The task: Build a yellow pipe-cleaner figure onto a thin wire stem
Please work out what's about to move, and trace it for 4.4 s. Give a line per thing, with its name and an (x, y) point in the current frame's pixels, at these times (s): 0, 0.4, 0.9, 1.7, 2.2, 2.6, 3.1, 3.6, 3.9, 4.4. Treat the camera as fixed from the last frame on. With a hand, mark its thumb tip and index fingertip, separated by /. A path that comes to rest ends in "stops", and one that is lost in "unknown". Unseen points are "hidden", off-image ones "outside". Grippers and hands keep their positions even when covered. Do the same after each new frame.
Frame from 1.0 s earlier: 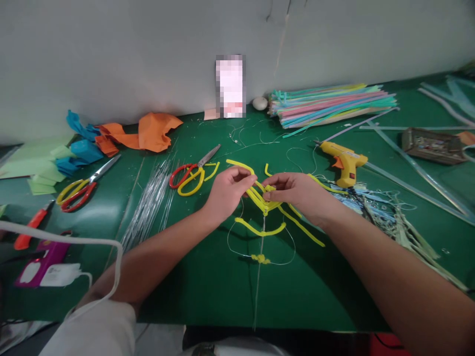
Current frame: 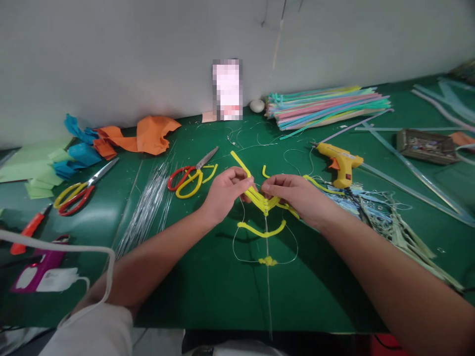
yellow pipe-cleaner figure on wire stem: (266, 211) (261, 214) (255, 215) (259, 208) (260, 211) (263, 215) (263, 214) (263, 211) (261, 213) (259, 209)
left hand: (254, 180)/(250, 182) (255, 182)/(249, 181) (255, 181)/(250, 180) (247, 177)/(245, 174) (253, 179)/(249, 175) (259, 187)/(256, 183) (254, 189)/(257, 178) (259, 199)/(258, 194) (261, 204)/(262, 201) (261, 197)/(254, 193)
right hand: (258, 187)/(263, 193) (256, 196)/(262, 194) (252, 206)/(260, 208) (256, 193)/(257, 195) (256, 197)/(263, 199) (255, 192)/(264, 200) (255, 191)/(261, 198) (261, 193)/(264, 193) (258, 200)/(260, 195) (255, 197)/(263, 197)

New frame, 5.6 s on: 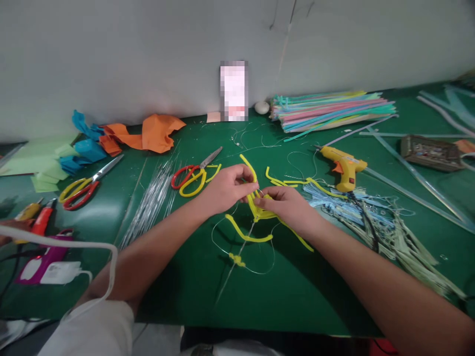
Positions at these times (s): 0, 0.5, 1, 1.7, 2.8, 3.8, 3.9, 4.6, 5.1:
yellow pipe-cleaner figure on wire stem: (257, 217) (260, 214) (254, 217) (282, 168) (255, 182) (251, 192) stops
left hand: (259, 187)/(254, 185) (255, 181)/(251, 179) (256, 184)/(253, 180) (165, 122)/(170, 129) (260, 185)/(258, 181) (245, 186)/(249, 185) (246, 186)/(250, 185) (245, 186)/(252, 185) (241, 186)/(253, 178)
right hand: (252, 201)/(255, 207) (258, 192)/(259, 192) (259, 207)/(257, 190) (295, 166)/(302, 167) (265, 186)/(268, 179) (257, 217)/(253, 215) (256, 219)/(252, 216) (257, 199)/(252, 195) (252, 201)/(248, 189)

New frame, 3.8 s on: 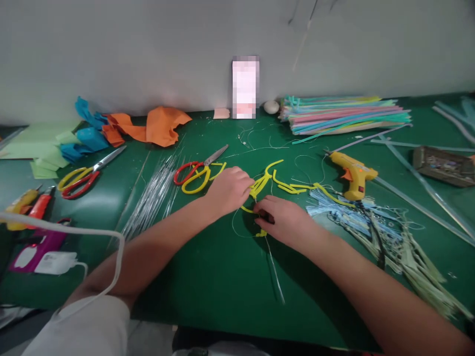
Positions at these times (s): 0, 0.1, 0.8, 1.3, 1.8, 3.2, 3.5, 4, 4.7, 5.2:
left hand: (250, 186)/(254, 186) (251, 187)/(255, 186) (250, 186)/(257, 186) (246, 186)/(259, 179) (246, 186)/(246, 188) (231, 184)/(229, 187) (239, 188)/(234, 190) (243, 176)/(236, 179) (242, 174)/(241, 175) (248, 175)/(243, 172)
right hand: (260, 220)/(256, 217) (259, 221)/(255, 218) (261, 201)/(257, 197) (256, 202)/(252, 189) (255, 201)/(251, 189) (255, 202)/(252, 192) (255, 202)/(252, 193) (256, 203)/(253, 194) (275, 179)/(281, 178) (255, 200)/(256, 206)

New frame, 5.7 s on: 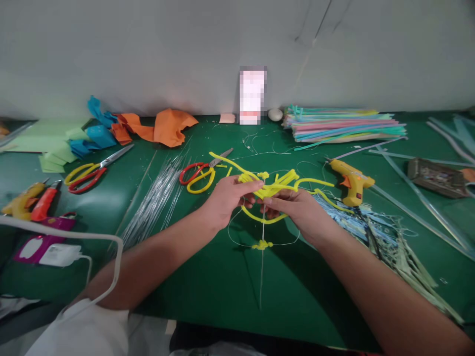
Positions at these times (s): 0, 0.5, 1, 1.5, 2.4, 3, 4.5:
yellow pipe-cleaner figure on wire stem: (263, 196) (264, 196) (267, 199) (266, 201) (282, 203) (285, 207) (279, 210)
left hand: (265, 184)/(261, 189) (267, 184)/(261, 188) (261, 177)/(265, 187) (267, 185)/(264, 188) (263, 182)/(265, 182) (270, 171)/(260, 165) (270, 175)/(270, 166)
right hand: (261, 201)/(263, 208) (261, 200)/(263, 208) (265, 191)/(267, 204) (264, 192)/(268, 206) (279, 189)/(281, 195) (281, 192)/(288, 196) (276, 195)/(283, 203)

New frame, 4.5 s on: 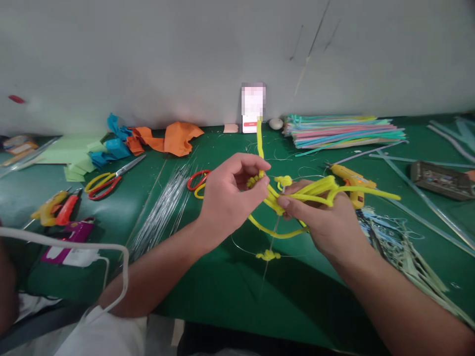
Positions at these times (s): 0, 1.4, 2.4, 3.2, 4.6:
yellow pipe-cleaner figure on wire stem: (279, 211) (286, 213) (283, 210) (289, 211) (276, 197)
left hand: (269, 180)/(269, 172) (275, 180)/(268, 178) (273, 180)/(268, 187) (277, 179)/(275, 175) (267, 196)/(275, 186)
right hand: (276, 198)/(283, 205) (281, 199)/(289, 204) (278, 198)/(284, 201) (286, 196)/(291, 197) (270, 207)/(276, 209)

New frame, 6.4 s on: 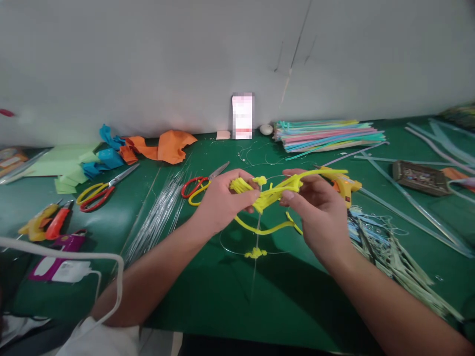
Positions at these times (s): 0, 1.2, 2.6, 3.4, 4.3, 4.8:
yellow pipe-cleaner figure on wire stem: (260, 208) (270, 220) (271, 228) (271, 227) stops
left hand: (263, 193)/(255, 188) (276, 207)/(265, 207) (277, 217)/(266, 217) (275, 217)/(263, 217) (273, 217)/(262, 216) (271, 213)/(260, 214)
right hand: (281, 192)/(287, 184) (293, 189)/(303, 183) (287, 187)/(287, 196) (279, 204)/(284, 202) (285, 194)/(286, 198) (285, 189)/(290, 201)

